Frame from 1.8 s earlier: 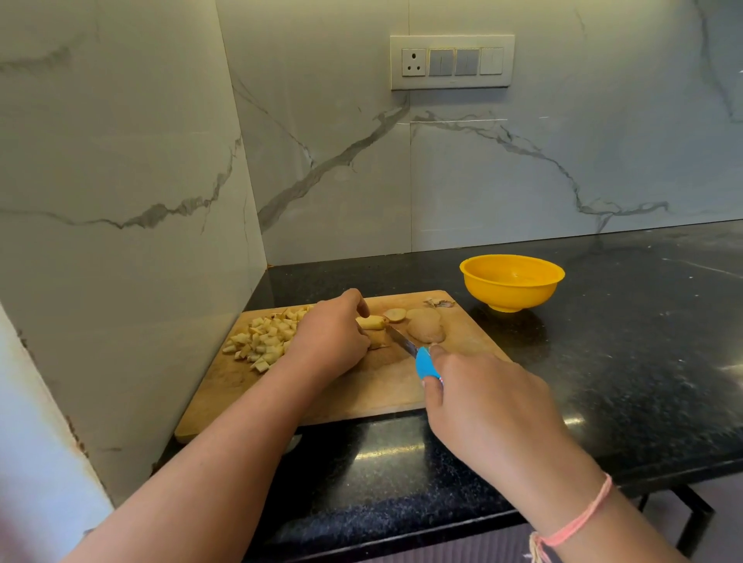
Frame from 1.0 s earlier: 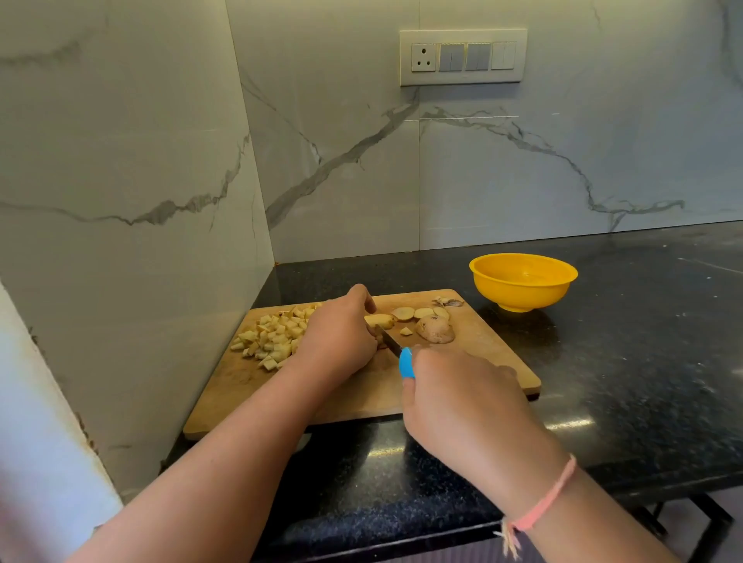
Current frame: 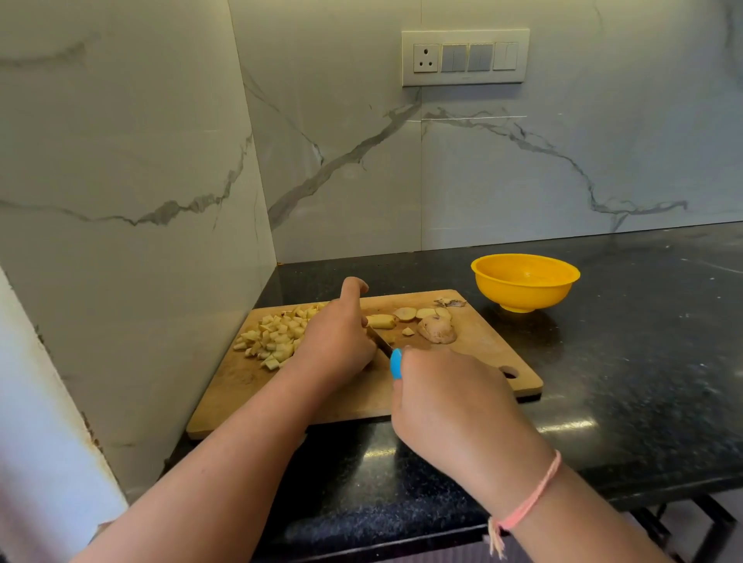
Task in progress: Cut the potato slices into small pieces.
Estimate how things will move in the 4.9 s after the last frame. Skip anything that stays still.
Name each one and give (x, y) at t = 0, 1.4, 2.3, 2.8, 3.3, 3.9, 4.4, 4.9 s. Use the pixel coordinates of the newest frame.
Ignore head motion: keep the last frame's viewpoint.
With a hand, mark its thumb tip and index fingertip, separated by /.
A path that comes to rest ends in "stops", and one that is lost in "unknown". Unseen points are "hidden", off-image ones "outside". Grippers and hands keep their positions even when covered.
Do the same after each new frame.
knife with blue handle: (396, 360) (433, 346) (411, 340) (402, 338) (413, 340) (406, 344) (408, 353) (396, 341)
left hand: (366, 340)/(366, 279) (379, 321)/(376, 315) (380, 320)/(367, 319) (381, 315)/(367, 330) (375, 318)/(364, 318) (374, 317)/(365, 318) (365, 323)/(362, 308) (363, 321)/(362, 309)
right hand: (393, 368)/(394, 351) (432, 338)/(428, 314) (406, 343)/(414, 331) (397, 346)/(402, 338) (407, 341)/(413, 325) (404, 351)/(408, 336) (401, 351)/(402, 317) (395, 344)/(399, 329)

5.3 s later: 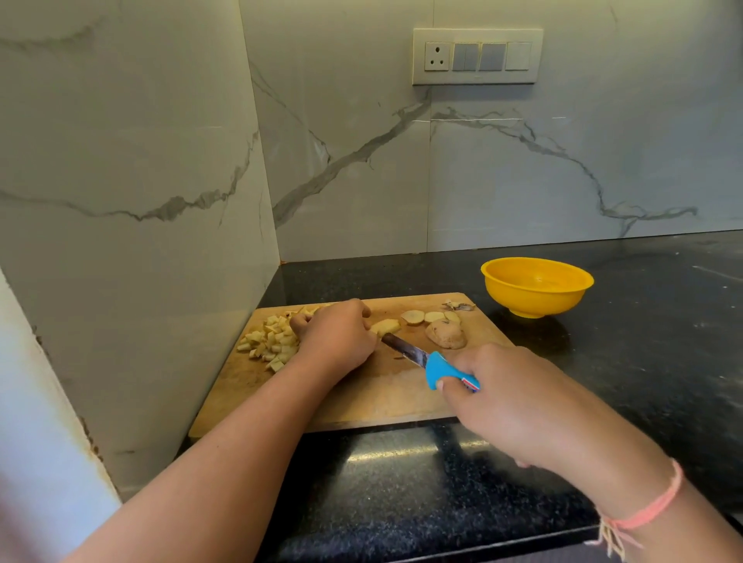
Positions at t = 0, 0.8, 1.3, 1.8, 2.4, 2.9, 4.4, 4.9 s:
knife with blue handle: (434, 366) (408, 357) (410, 358) (425, 343) (419, 298) (440, 289) (435, 313) (417, 320)
oval potato slice: (385, 327) (385, 327) (385, 327) (385, 327) (365, 321) (368, 324) hidden hidden
left hand: (370, 323)/(368, 305) (361, 326)/(360, 302) (361, 324)/(360, 302) (346, 304)/(358, 301) (383, 313)/(377, 304) (372, 317)/(383, 318) (381, 315)/(377, 310) (377, 312)/(377, 311)
right hand: (436, 364)/(429, 340) (402, 354)/(401, 326) (408, 365)/(409, 347) (419, 341)/(424, 335) (424, 298)/(423, 290) (447, 293)/(443, 286) (442, 307)/(435, 285) (419, 319)/(418, 309)

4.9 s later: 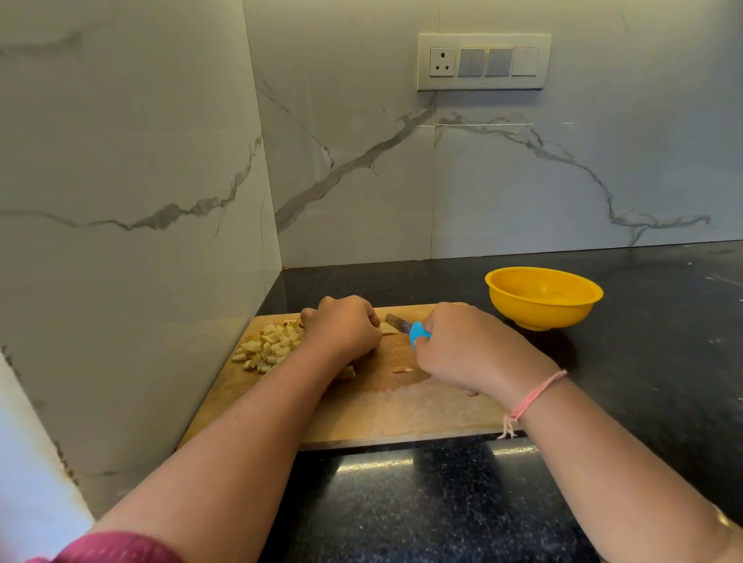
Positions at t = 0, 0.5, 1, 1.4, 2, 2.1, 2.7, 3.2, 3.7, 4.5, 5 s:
knife with blue handle: (417, 333) (432, 330) (413, 336) (426, 332) (409, 338) (417, 346) (405, 272) (380, 285) (406, 276) (405, 332) (397, 343)
left hand: (377, 323)/(378, 321) (377, 325)/(379, 325) (377, 322)/(377, 321) (375, 327)/(372, 307) (375, 322)/(369, 305) (374, 322)/(369, 306) (370, 325)/(375, 310) (381, 323)/(376, 310) (388, 323)/(380, 315) (382, 324)/(379, 308) (382, 320)/(379, 320)
right hand: (419, 333)/(419, 321) (434, 329)/(431, 315) (415, 339)/(414, 331) (423, 330)/(426, 314) (409, 341)/(413, 331) (415, 349)/(418, 336) (413, 276)/(420, 297) (383, 285)/(387, 303) (409, 277)/(415, 285) (404, 336)/(406, 342) (391, 354)/(394, 345)

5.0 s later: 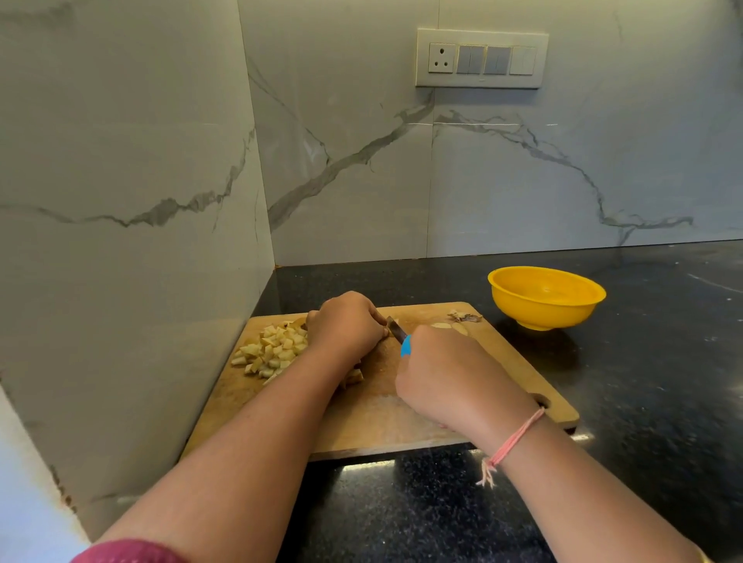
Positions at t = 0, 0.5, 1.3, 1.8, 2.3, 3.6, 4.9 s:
knife with blue handle: (406, 345) (437, 360) (430, 296) (437, 290) (440, 287) (428, 337) (459, 301)
left hand: (385, 321)/(381, 321) (384, 321)/(386, 309) (369, 313)/(364, 310) (387, 318)/(392, 303) (366, 323)/(379, 322) (377, 317)/(368, 321) (411, 337)/(409, 338)
right hand: (401, 356)/(403, 347) (434, 366)/(432, 347) (438, 289)/(428, 279) (445, 287)/(439, 280) (449, 285)/(443, 283) (437, 337)/(426, 320) (468, 297)/(455, 305)

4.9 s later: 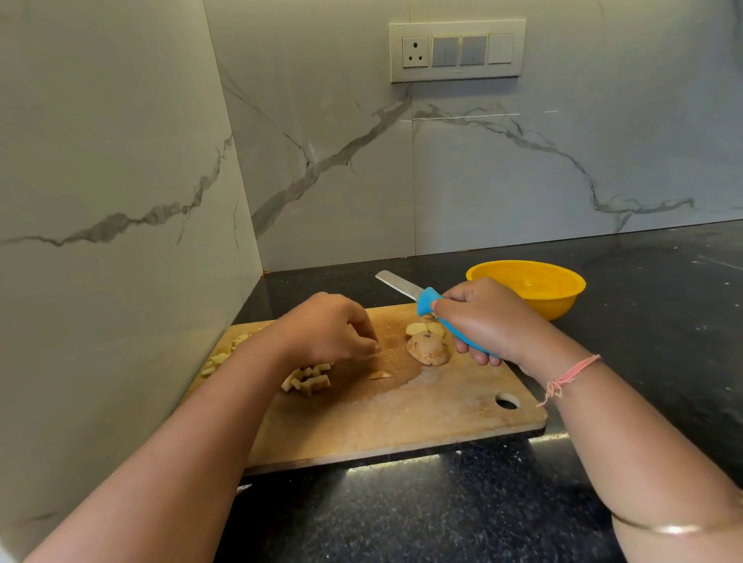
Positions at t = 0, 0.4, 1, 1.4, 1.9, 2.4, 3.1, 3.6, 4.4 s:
knife with blue handle: (427, 301) (426, 303) (417, 307) (417, 307) (422, 338) (418, 356) (434, 354) (427, 284) (436, 275)
thin potato sliver: (381, 375) (380, 373) (375, 352) (372, 339) (374, 337) hidden hidden hidden hidden
left hand: (381, 340)/(380, 340) (388, 365)/(386, 367) (369, 326)/(361, 305) (367, 317)/(375, 307) (370, 326)/(365, 326) (371, 325)/(365, 325) (371, 323)/(367, 322) (378, 331)/(391, 330) (394, 315)/(391, 307)
right hand: (436, 297)/(425, 305) (435, 300)/(425, 304) (424, 304)/(416, 304) (423, 304)/(416, 303) (424, 333)/(415, 315) (412, 349)/(412, 324) (440, 354)/(438, 348) (432, 280)/(428, 274) (441, 276)/(440, 278)

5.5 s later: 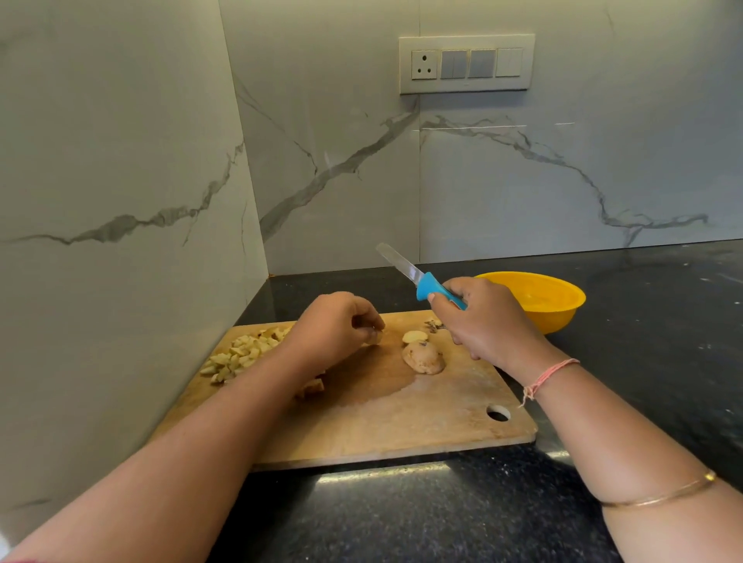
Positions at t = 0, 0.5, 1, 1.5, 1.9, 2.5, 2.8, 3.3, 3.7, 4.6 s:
knife with blue handle: (426, 284) (413, 316) (409, 363) (408, 360) (415, 371) (413, 372) (405, 368) (406, 359) (431, 386) (398, 322)
round potato slice: (374, 337) (377, 349) (376, 351) (379, 351) (380, 354) (376, 353) stops
left hand: (373, 328)/(385, 320) (373, 338)/(373, 335) (372, 341)/(369, 310) (374, 347)/(374, 323) (375, 346)/(372, 326) (372, 346)/(366, 317) (372, 346)/(362, 311) (369, 346)/(363, 312) (369, 346)/(365, 316) (378, 343)/(361, 337)
right hand: (431, 288)/(431, 290) (415, 314)/(415, 300) (405, 355)/(399, 324) (401, 357)/(402, 333) (410, 375)/(406, 346) (407, 365)/(403, 329) (397, 369)/(393, 343) (408, 363)/(407, 342) (425, 392)/(428, 379) (398, 321)/(399, 318)

